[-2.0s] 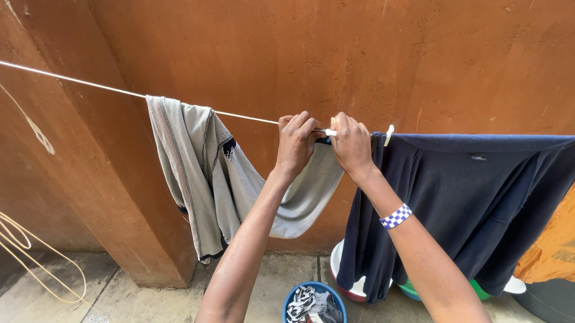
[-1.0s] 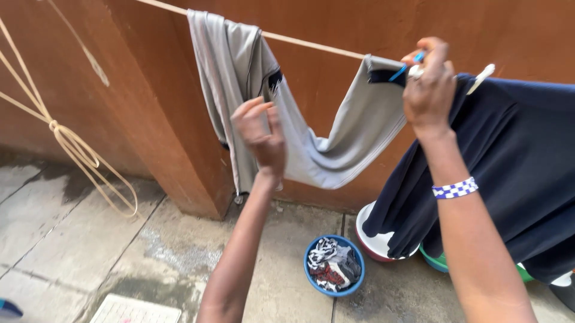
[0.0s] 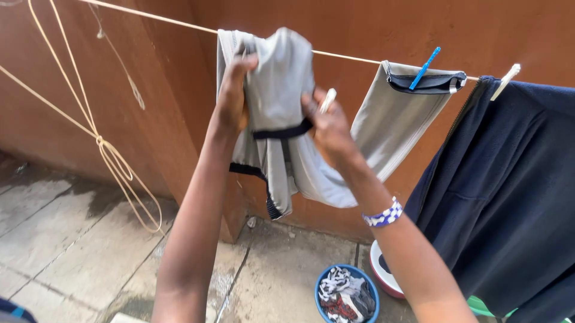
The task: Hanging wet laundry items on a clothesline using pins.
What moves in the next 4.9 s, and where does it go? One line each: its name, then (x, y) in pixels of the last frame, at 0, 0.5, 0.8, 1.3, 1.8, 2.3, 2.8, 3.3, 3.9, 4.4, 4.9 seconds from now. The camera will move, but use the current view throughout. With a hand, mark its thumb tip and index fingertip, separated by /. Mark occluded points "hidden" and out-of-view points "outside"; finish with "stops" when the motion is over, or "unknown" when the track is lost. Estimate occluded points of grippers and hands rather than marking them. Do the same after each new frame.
grey trousers with navy cuffs: (292, 144) (300, 144) (315, 142) (353, 136) (356, 136) (343, 143) (352, 157) (358, 151) (351, 166) (345, 173) (335, 169)
white clothespin: (328, 100) outside outside outside (373, 31) (392, 23) (379, 23) (368, 37) (367, 55) hidden hidden
left hand: (250, 59)/(264, 45) outside outside (340, 0)/(341, 11) (334, 24)/(327, 24) (345, 36)/(334, 38) (351, 43)/(340, 46) (353, 55)/(350, 50) (348, 60)/(351, 58) (339, 79)/(339, 77) (323, 136)/(320, 124)
right hand: (305, 97)/(293, 98) outside outside (393, 0)/(384, 9) (375, 34)/(389, 33) (384, 18)/(397, 28) (363, 23)/(377, 27) (366, 36)/(372, 42) (352, 57)/(367, 62) (357, 83)/(368, 77) (344, 147)/(351, 154)

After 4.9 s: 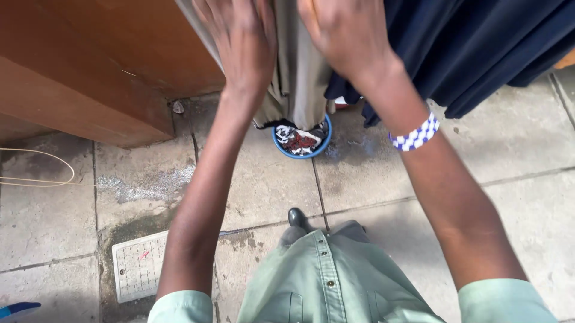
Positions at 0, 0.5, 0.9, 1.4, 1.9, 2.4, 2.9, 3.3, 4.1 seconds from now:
left hand: (264, 5)/outside (389, 206)/(400, 197) (421, 267)/(430, 270) (527, 308)/(530, 312) outside outside outside outside outside
right hand: (302, 10)/(315, 15) (412, 234)/(416, 225) (455, 288)/(465, 287) outside outside outside outside outside outside

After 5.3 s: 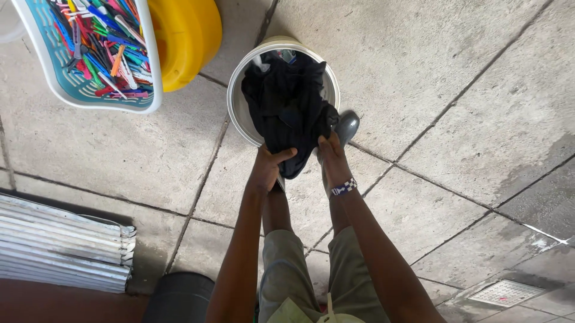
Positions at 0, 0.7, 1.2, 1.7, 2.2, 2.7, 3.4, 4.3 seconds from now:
black leggings: (287, 108) (300, 124) (302, 179) (300, 108) (247, 165) (243, 162) (271, 154) (274, 180)
left hand: (295, 149)/(290, 135) (292, 149)/(286, 136) (291, 128)/(299, 130) (315, 188)/(300, 157) (227, 161)/(240, 160) (239, 185)/(235, 188) (268, 205)/(270, 192) (251, 182)/(253, 165)
right hand: (318, 142)/(313, 136) (299, 186)/(296, 170) (353, 242)/(345, 252) (318, 113)/(313, 108) (261, 207)/(255, 200) (278, 176)/(272, 166) (296, 150)/(285, 143) (309, 236)/(303, 235)

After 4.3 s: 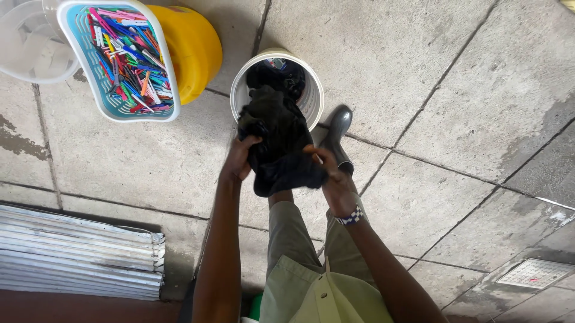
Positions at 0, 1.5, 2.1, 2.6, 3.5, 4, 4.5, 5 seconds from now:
black leggings: (279, 139) (276, 135) (297, 109) (323, 118) (305, 149) (306, 154) (300, 152) (295, 149)
handful of clothespins: hidden hidden hidden hidden hidden (238, 51) (234, 51) (222, 55)
left hand: (256, 137)/(259, 125) (255, 162)/(273, 154) (283, 132)/(305, 128) (330, 153)/(342, 148) (317, 152)/(332, 150) (316, 153)/(329, 154) (310, 154)/(326, 155) (306, 155)/(320, 152)
right hand: (308, 179)/(303, 179) (303, 126)/(285, 126) (282, 152)/(292, 134) (226, 53)/(226, 45) (232, 70)/(227, 65) (225, 70)/(229, 65) (225, 77)/(229, 74) (221, 81)/(219, 79)

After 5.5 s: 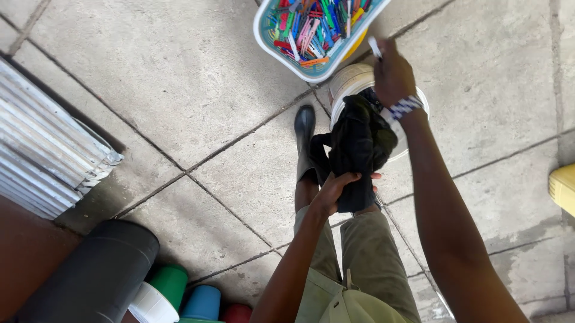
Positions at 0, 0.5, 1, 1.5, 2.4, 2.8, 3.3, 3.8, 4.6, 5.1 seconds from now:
black leggings: (355, 148) (365, 198) outside outside outside outside outside outside outside outside
handful of clothespins: (375, 48) (393, 165) (413, 293) hidden hidden hidden hidden hidden hidden hidden
left hand: (357, 174)/(371, 169) (354, 251)/(364, 242) outside outside outside outside outside outside outside outside
right hand: (376, 58)/(379, 43) (444, 174)/(431, 169) (406, 299)/(399, 296) outside outside outside outside outside outside outside

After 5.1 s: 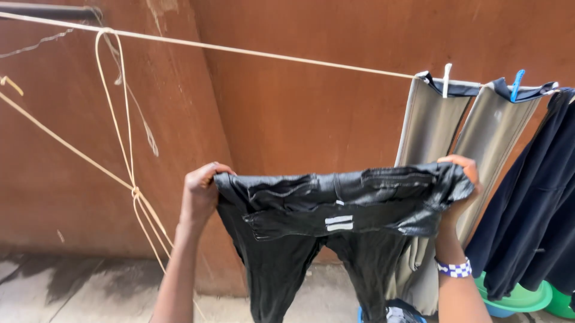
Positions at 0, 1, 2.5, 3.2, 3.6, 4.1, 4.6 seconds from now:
black leggings: (332, 220) (306, 118) (328, 121) (324, 129) (321, 136) (319, 134) (319, 130)
left hand: (222, 179)/(231, 174) (227, 40)/(210, 29) outside/(339, 20) (400, 138)/(389, 142) (391, 45)/(377, 63) (373, 68)/(361, 67) (386, 73)/(386, 68)
right hand: (482, 175)/(445, 164) (402, 79)/(411, 71) (404, 174)/(369, 174) (440, 34)/(422, 38) (416, 59)/(395, 86) (410, 70)/(414, 70) (411, 89)/(414, 74)

